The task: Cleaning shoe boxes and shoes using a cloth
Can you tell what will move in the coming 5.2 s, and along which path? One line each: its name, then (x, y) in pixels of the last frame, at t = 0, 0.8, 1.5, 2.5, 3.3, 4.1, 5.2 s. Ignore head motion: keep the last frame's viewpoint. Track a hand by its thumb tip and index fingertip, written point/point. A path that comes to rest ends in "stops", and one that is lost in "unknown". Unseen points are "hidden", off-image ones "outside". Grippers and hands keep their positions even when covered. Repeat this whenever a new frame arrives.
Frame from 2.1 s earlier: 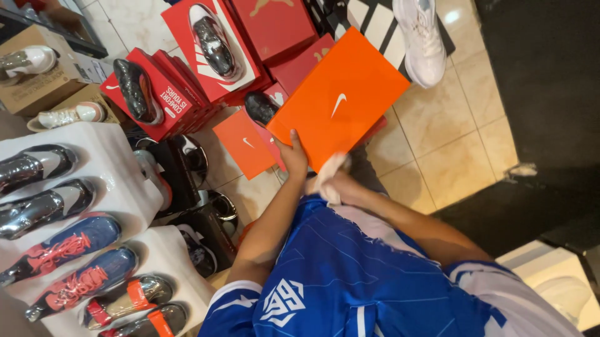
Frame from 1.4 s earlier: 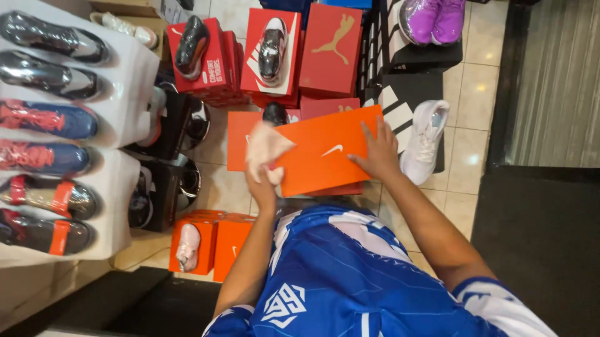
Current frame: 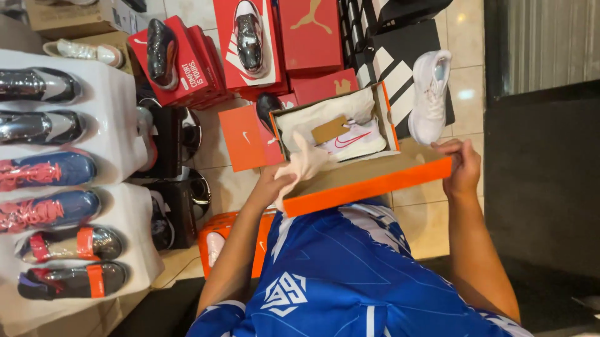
pale pink cloth: (302, 166) (378, 203) (327, 200) (353, 191) (413, 156) (389, 149) (273, 229)
orange Nike shoe box: (345, 150) (353, 177) (340, 179) (343, 171) (335, 132) (321, 136) (252, 253)
left hand: (296, 178)/(298, 169) (306, 229)/(285, 229) (287, 228)/(289, 220) (287, 225)/(284, 218) (270, 136)/(262, 129) (287, 148)/(278, 149) (261, 275)/(265, 276)
right hand: (471, 143)/(443, 148) (376, 198)/(360, 195) (335, 202)/(317, 200) (361, 200)/(339, 189) (392, 130)/(394, 114) (357, 135)/(365, 125) (257, 228)/(257, 217)

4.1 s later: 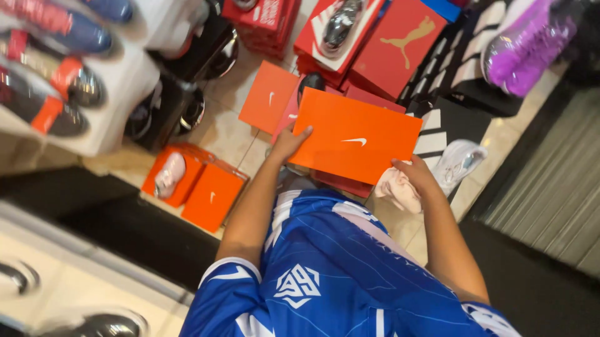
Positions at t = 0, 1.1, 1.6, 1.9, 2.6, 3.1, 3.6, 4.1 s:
pale pink cloth: (397, 189) (240, 189) (232, 193) (233, 195) (268, 135) (295, 91) (256, 114) (344, 190)
orange Nike shoe box: (355, 139) (178, 182) (183, 186) (184, 185) (222, 165) stops
orange Nike shoe box: (267, 97) (267, 97) (267, 97) (267, 97) (267, 98) (266, 99) (213, 116) (294, 143)
left hand: (316, 128)/(304, 124) (196, 222)/(199, 225) (189, 223)/(195, 227) (187, 221)/(190, 229) (259, 132)/(253, 137) (252, 117)/(254, 123) (201, 159)/(194, 167) (254, 143)/(247, 131)
right hand: (383, 160)/(392, 157) (227, 179)/(233, 170) (223, 182)/(227, 174) (224, 183)/(228, 175) unknown

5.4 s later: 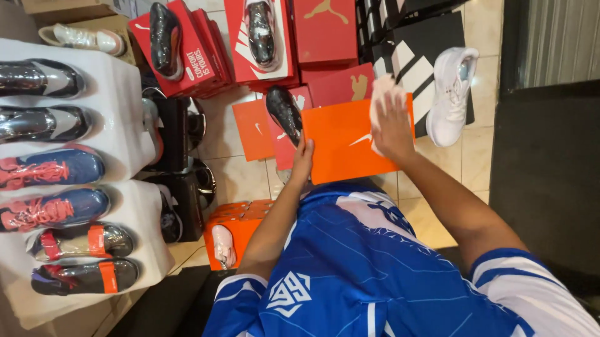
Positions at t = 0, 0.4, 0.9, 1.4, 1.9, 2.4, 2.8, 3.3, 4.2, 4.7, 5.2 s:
pale pink cloth: (385, 98) (347, 117) (341, 118) (318, 106) (306, 134) (332, 95) (383, 95) (373, 98) (348, 164) (322, 190) (358, 168)
orange Nike shoe box: (356, 139) (352, 140) (352, 143) (349, 134) (348, 130) (351, 128) (355, 126) (348, 135) (350, 124) (352, 123) (348, 120)
left hand: (313, 139)/(304, 129) (313, 138)/(297, 129) (315, 146)/(301, 137) (309, 137)/(294, 131) (301, 142)/(300, 135) (305, 140)/(289, 127) (338, 137)/(327, 117) (355, 143)/(349, 117) (350, 134)/(344, 112) (354, 132)/(345, 109) (352, 172)/(355, 146)
right hand: (367, 124)/(368, 101) (333, 101)/(329, 104) (328, 111)/(329, 115) (321, 140)/(313, 117) (312, 169)/(302, 149) (328, 131)/(323, 106) (367, 70)/(373, 62) (348, 79)/(355, 77) (348, 156)/(360, 147) (322, 179)/(331, 164) (362, 145)/(348, 142)

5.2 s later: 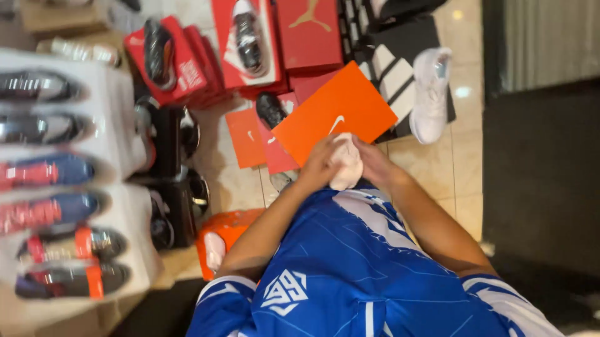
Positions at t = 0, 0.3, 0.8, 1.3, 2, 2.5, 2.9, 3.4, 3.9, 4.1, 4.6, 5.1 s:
pale pink cloth: (346, 163) (283, 169) (268, 127) (303, 157) (404, 151) (406, 152) (365, 194) (363, 203) (255, 165) (289, 183) (309, 197) (286, 282)
orange Nike shoe box: (335, 117) (333, 130) (332, 127) (345, 123) (361, 152) (364, 153) (364, 155) (364, 155) (346, 114) (335, 118) (329, 130) (262, 237)
left hand: (340, 167)/(342, 142) (267, 174)/(265, 169) (272, 138)/(270, 129) (288, 156)/(296, 150) (395, 169)/(406, 152) (397, 170)/(404, 161) (355, 209)/(364, 203) (345, 210)/(362, 211) (249, 135)/(254, 153) (292, 155)/(286, 163) (303, 168)/(297, 166) (268, 268)/(267, 265)
right hand: (349, 140)/(336, 139) (349, 115)/(359, 73) (346, 130)/(354, 76) (444, 111)/(436, 91) (438, 185)/(433, 179) (438, 186)/(435, 180) (443, 186)/(435, 178) (445, 184)/(436, 174) (393, 124)/(405, 106) (380, 96)/(399, 81) (351, 117)/(359, 105) (277, 211)/(272, 197)

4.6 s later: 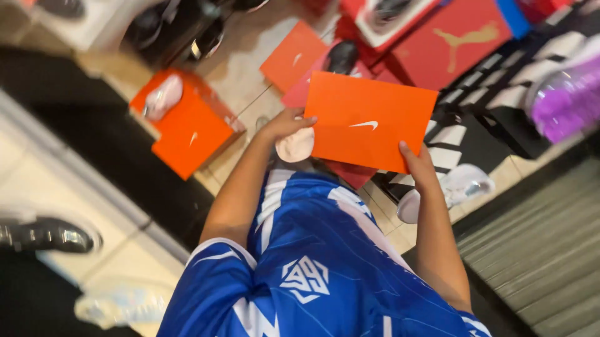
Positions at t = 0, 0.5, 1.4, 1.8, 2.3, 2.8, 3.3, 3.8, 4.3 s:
pale pink cloth: (294, 145) (197, 176) (175, 180) (175, 170) (176, 171) (245, 106) (274, 36) (278, 38) (282, 40)
orange Nike shoe box: (369, 123) (223, 127) (183, 142) (183, 134) (185, 134) (181, 129) stops
orange Nike shoe box: (293, 58) (293, 58) (293, 58) (293, 58) (293, 58) (293, 58) (293, 58) (286, 63) (261, 59)
left hand: (320, 122)/(314, 116) (197, 151)/(198, 149) (168, 165)/(164, 163) (166, 155)/(163, 154) (164, 157)/(159, 156) (218, 98)/(232, 93) (260, 84)/(260, 84) (265, 68)/(265, 75) (242, 62)/(236, 64)
right hand: (396, 135)/(406, 135) (258, 125)/(266, 111) (208, 129)/(215, 121) (207, 125)/(216, 115) (210, 123)/(216, 110) (235, 111)/(250, 97) (266, 41)/(288, 38) (273, 32)/(277, 37) (284, 35)/(285, 37)

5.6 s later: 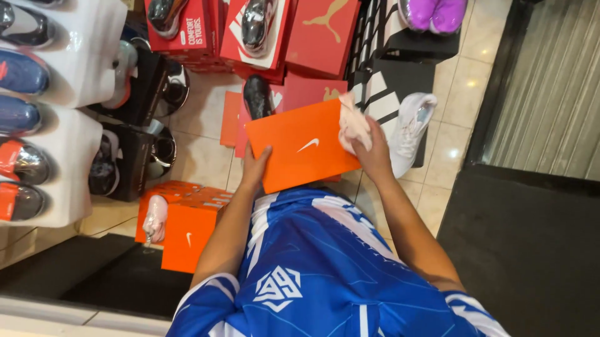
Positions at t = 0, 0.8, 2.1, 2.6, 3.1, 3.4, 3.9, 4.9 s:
pale pink cloth: (353, 124) (293, 108) (287, 148) (294, 144) (358, 115) (374, 135) (360, 86) (355, 148)
orange Nike shoe box: (305, 145) (308, 152) (311, 137) (306, 138) (305, 141) (306, 133) (306, 121) (302, 107)
left hand: (275, 143)/(255, 138) (275, 145)/(254, 122) (260, 128)/(250, 117) (259, 128)/(246, 115) (265, 123)/(244, 114) (269, 129)/(241, 123) (284, 119)/(275, 107) (283, 120)/(266, 112)
right hand: (351, 140)/(365, 116) (290, 110)/(303, 111) (291, 164)/(279, 149) (299, 155)/(285, 143) (350, 114)/(355, 110) (367, 134)/(383, 138) (349, 92)/(368, 93) (348, 152)/(360, 145)

